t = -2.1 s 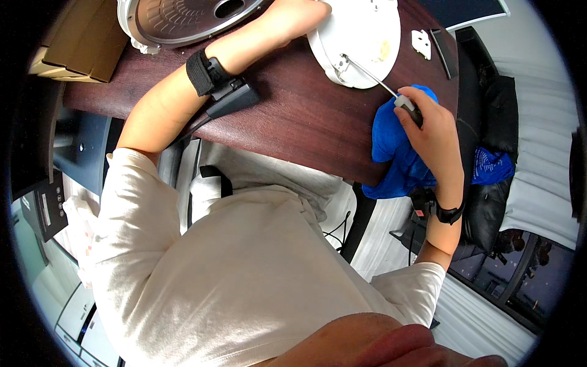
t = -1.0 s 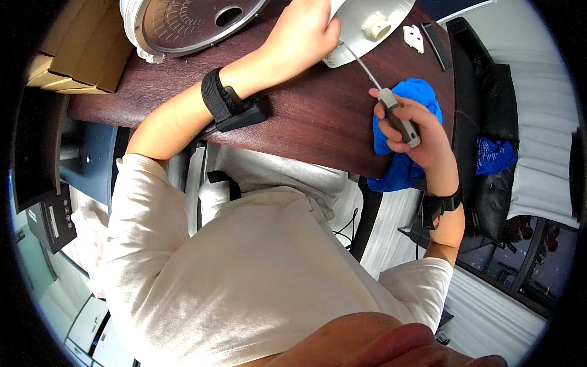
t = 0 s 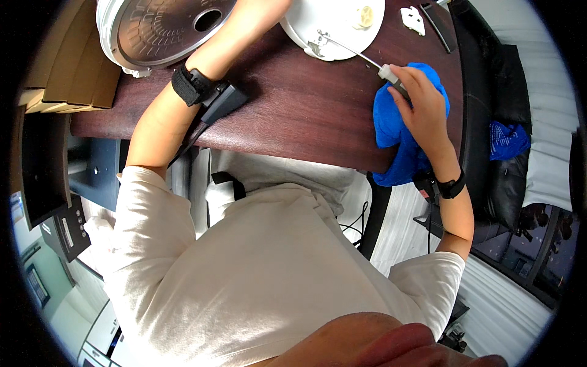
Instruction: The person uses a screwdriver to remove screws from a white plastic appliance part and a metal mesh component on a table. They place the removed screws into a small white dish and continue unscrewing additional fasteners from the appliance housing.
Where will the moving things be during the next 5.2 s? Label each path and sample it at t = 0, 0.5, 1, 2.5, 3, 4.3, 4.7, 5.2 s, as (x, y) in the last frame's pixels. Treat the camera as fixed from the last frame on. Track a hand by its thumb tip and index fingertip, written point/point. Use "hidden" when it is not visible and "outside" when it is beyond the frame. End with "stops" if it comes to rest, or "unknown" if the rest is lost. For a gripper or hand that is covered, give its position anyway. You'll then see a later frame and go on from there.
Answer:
gray and white screwdriver: (381, 68) (380, 66) (375, 66) (370, 72) (367, 69) (357, 70) (368, 69) (380, 59)
right hand: (391, 90)/(392, 66) (391, 89)/(392, 65) (385, 91)/(389, 68) (376, 97)/(381, 74) (372, 91)/(379, 69) (368, 74)/(357, 80) (373, 87)/(379, 74) (390, 80)/(391, 58)

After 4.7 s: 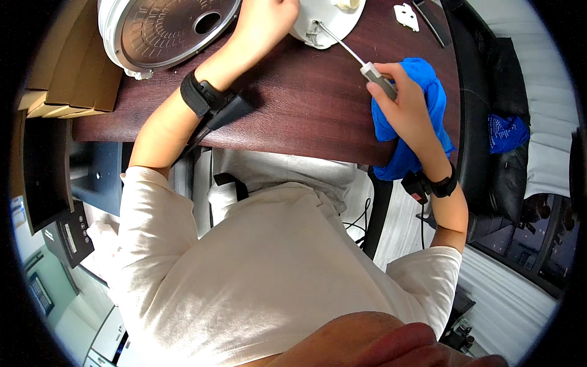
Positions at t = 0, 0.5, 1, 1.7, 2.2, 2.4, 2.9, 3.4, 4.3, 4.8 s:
gray and white screwdriver: (364, 65) (375, 55) (379, 47) (363, 20) (378, 50) (360, 74) (358, 67) (373, 49) (353, 63) (371, 58)
right hand: (370, 82)/(375, 70) (386, 75)/(386, 53) (399, 63)/(387, 45) (396, 32)/(385, 17) (394, 68)/(389, 46) (363, 96)/(370, 76) (364, 83)/(364, 73) (386, 66)/(382, 48) (368, 69)/(357, 73) (378, 75)/(380, 54)

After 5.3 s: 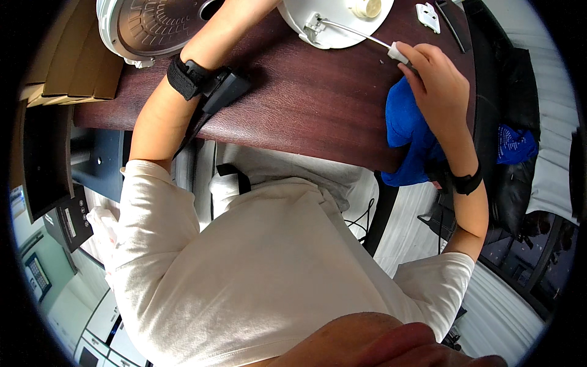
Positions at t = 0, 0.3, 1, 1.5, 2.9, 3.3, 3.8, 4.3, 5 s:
gray and white screwdriver: (390, 48) (392, 46) (389, 44) (395, 53) (398, 40) (397, 19) (387, 57) (364, 74) (373, 75)
right hand: (403, 64)/(398, 45) (406, 61)/(398, 42) (400, 59)/(399, 37) (403, 71)/(405, 50) (425, 53)/(408, 33) (423, 22)/(412, 10) (393, 74)/(399, 54) (361, 87)/(367, 83) (383, 78)/(367, 87)

